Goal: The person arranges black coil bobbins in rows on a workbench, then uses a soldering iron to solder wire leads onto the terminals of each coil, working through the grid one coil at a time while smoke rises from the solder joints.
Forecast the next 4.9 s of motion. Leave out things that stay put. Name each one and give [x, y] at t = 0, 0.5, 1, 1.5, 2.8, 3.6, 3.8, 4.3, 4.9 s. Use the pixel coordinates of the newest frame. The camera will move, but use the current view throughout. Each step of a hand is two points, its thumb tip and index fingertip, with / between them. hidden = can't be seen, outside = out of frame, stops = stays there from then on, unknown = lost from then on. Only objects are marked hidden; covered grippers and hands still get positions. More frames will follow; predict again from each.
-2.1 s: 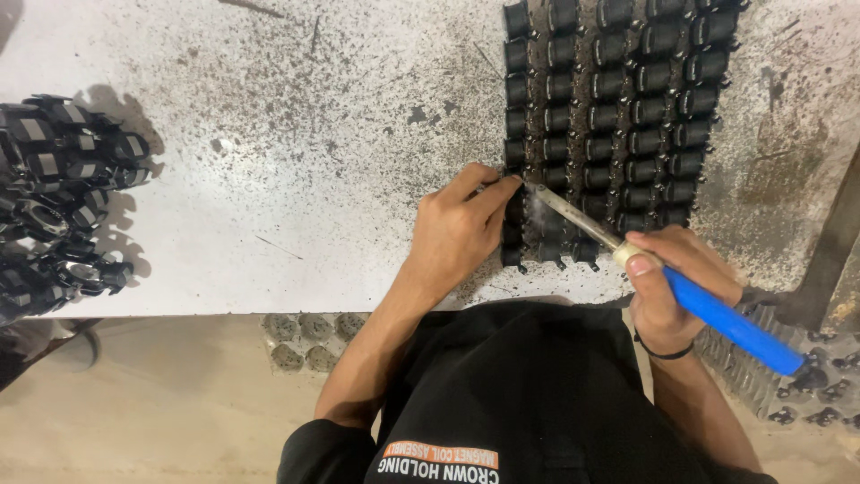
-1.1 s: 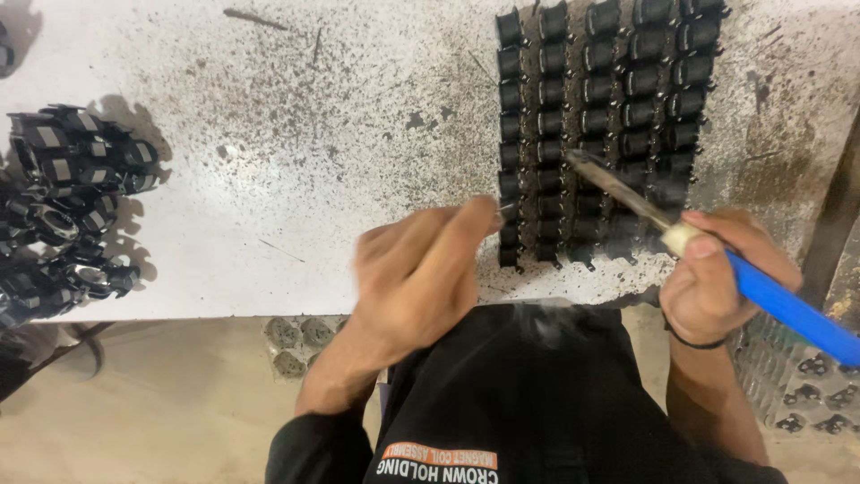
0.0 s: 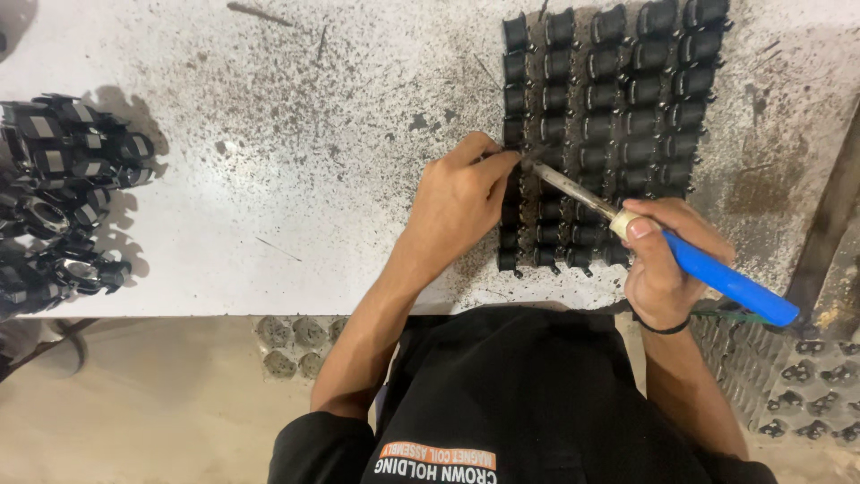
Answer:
blue-handled soldering iron: [648, 235] [655, 240] [652, 232] [659, 215] [669, 203] [670, 182] [658, 182] [662, 165] [666, 167]
thin solder wire: [520, 159] [520, 157] [521, 153] hidden [520, 121] [563, 71] [484, 69] [517, 87] [518, 91]
left hand: [502, 169]/[516, 155] [506, 174]/[514, 160] [503, 168]/[513, 153] [490, 109]/[520, 69] [508, 140]/[517, 130] [479, 115]/[521, 80] [487, 94]/[522, 63] [505, 108]/[521, 98] [504, 108]/[520, 95]
right hand: [638, 221]/[630, 210] [649, 224]/[644, 212] [654, 220]/[646, 206] [653, 200]/[650, 184] [661, 192]/[658, 178] [671, 172]/[677, 158] [650, 164]/[645, 152] [660, 145]/[650, 132] [662, 150]/[650, 138]

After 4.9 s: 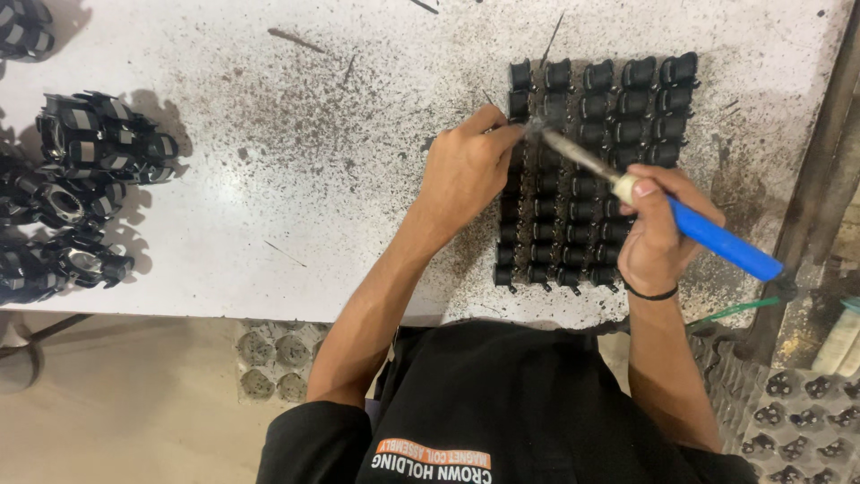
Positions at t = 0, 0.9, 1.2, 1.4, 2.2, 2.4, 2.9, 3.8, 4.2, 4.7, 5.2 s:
blue-handled soldering iron: [646, 200] [655, 183] [647, 179] [642, 177] [652, 172] [656, 167] [672, 157] [648, 146] [653, 138] stops
thin solder wire: [519, 126] hidden hidden hidden [527, 97] [525, 96] [527, 87] [530, 70] stops
left hand: [506, 141]/[520, 130] [494, 120]/[526, 99] [502, 95]/[526, 78] [505, 107]/[524, 94] [513, 111]/[519, 103] [512, 104]/[524, 94] [527, 87]/[524, 87] [517, 68]/[532, 59] [512, 61]/[524, 60] [523, 68]/[526, 68] [527, 55]/[528, 60]
right hand: [643, 185]/[633, 175] [664, 170]/[653, 154] [644, 165]/[642, 149] [638, 165]/[636, 149] [650, 160]/[645, 143] [654, 158]/[648, 141] [679, 142]/[671, 126] [647, 136]/[643, 115] [659, 125]/[647, 110] [665, 125]/[654, 109] [658, 120]/[648, 104]

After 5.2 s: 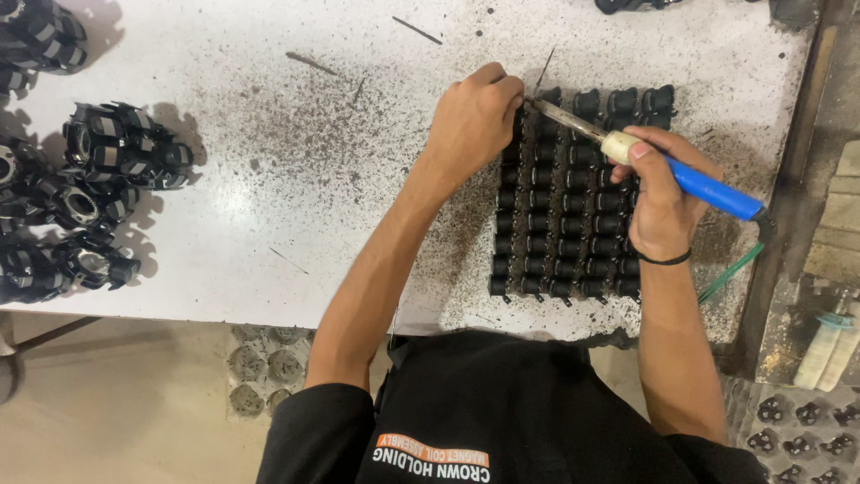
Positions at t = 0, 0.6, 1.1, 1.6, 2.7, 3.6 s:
blue-handled soldering iron: [638, 157] [701, 154] [674, 169] [674, 160] [675, 161] [671, 187]
thin solder wire: [524, 100] [535, 93] [548, 97] [559, 100] [559, 99] [555, 124]
left hand: [522, 84]/[523, 89] [535, 76]/[542, 76] [531, 99]/[554, 81] [541, 93]/[548, 95] [550, 92]/[556, 83] [541, 126]/[547, 123]
right hand: [641, 145]/[631, 130] [703, 138]/[693, 120] [679, 155]/[671, 139] [682, 145]/[670, 129] [684, 142]/[671, 129] [675, 180]/[665, 164]

